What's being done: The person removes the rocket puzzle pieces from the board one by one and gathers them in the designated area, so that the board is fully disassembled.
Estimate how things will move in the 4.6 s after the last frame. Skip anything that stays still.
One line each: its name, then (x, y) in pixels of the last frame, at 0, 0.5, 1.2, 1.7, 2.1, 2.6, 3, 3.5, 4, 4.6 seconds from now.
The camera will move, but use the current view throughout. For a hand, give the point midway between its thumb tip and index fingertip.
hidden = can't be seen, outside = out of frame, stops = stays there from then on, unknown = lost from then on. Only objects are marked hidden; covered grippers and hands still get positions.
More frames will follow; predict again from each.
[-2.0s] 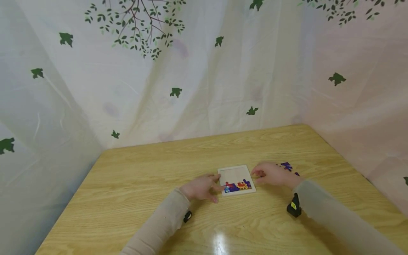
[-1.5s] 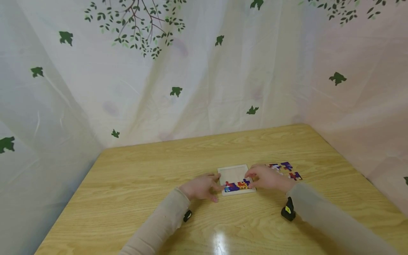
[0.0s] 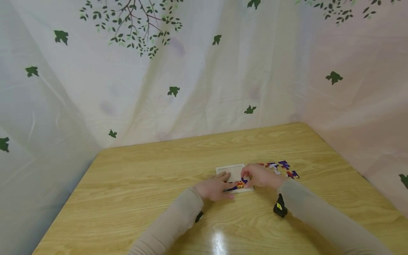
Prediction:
purple and yellow corner puzzle piece: (243, 183) (243, 183) (243, 183) (244, 182) (245, 183) (255, 180) (265, 177) (285, 176) (293, 180) (298, 182)
right hand: (243, 183) (243, 183) (244, 183) (244, 183) (245, 180) (253, 178) (263, 176) (281, 173) (291, 179) (298, 182)

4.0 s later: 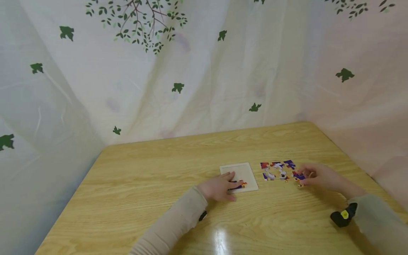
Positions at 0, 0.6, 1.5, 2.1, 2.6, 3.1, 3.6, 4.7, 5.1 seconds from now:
purple and yellow corner puzzle piece: (300, 181) (305, 183) stops
right hand: (298, 180) (305, 183) (305, 184) (305, 184) (297, 182) (290, 185) (276, 184) (242, 180) (238, 182)

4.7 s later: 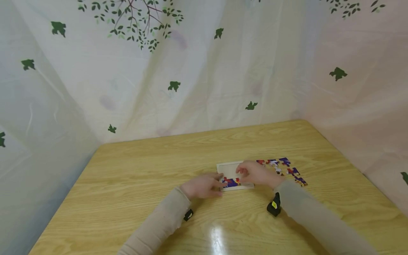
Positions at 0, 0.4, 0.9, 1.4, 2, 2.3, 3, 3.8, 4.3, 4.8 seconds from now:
purple and orange edge puzzle piece: (234, 182) (234, 182) (233, 183) (233, 183) (233, 183) (233, 183) (233, 182) (234, 183) (245, 185) (263, 182)
right hand: (238, 178) (234, 180) (234, 182) (234, 182) (234, 182) (234, 182) (233, 182) (233, 181) (243, 182) (260, 179)

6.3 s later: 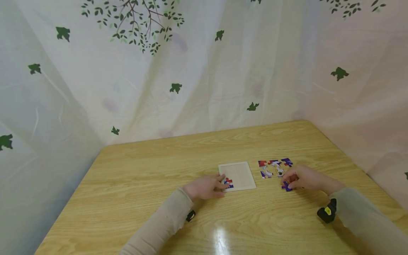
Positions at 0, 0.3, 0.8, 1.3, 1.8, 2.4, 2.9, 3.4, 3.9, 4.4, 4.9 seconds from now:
left hand: (227, 190) (227, 190) (227, 191) (226, 193) (226, 193) (227, 184) (225, 179) stops
right hand: (284, 185) (283, 185) (284, 185) (283, 186) (283, 185) (272, 182) (249, 178) (232, 177) (227, 179) stops

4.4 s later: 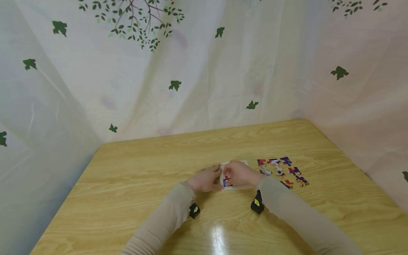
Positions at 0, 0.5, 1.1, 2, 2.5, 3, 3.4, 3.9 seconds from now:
blue and red corner puzzle piece: (228, 181) (227, 182) (228, 182) (240, 177) (253, 178) (270, 181) (272, 186) (271, 183)
right hand: (226, 180) (227, 181) (227, 180) (239, 174) (251, 174) (267, 179) (269, 184) (268, 181)

